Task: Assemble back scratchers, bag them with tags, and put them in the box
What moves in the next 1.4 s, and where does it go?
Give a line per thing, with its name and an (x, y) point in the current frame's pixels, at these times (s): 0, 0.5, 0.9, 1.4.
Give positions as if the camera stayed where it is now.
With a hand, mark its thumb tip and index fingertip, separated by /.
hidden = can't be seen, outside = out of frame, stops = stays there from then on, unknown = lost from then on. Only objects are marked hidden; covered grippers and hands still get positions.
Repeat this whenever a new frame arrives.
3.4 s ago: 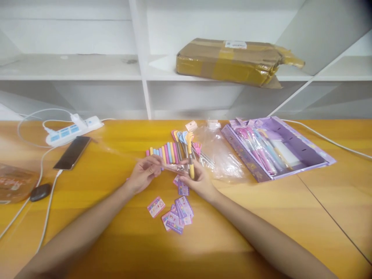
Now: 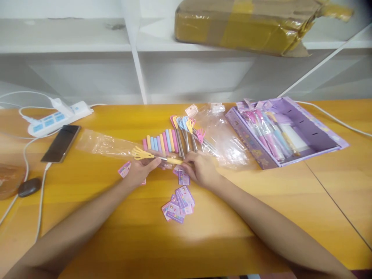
yellow hand-shaped back scratcher: (157, 157) (153, 150) (145, 156) (146, 155)
left hand: (159, 157)/(161, 156) (147, 146)/(150, 150) (158, 156)/(161, 156) (159, 158)/(162, 157)
right hand: (181, 163)/(185, 166) (187, 161)/(182, 161) (181, 160)/(180, 156) (179, 168)/(176, 162)

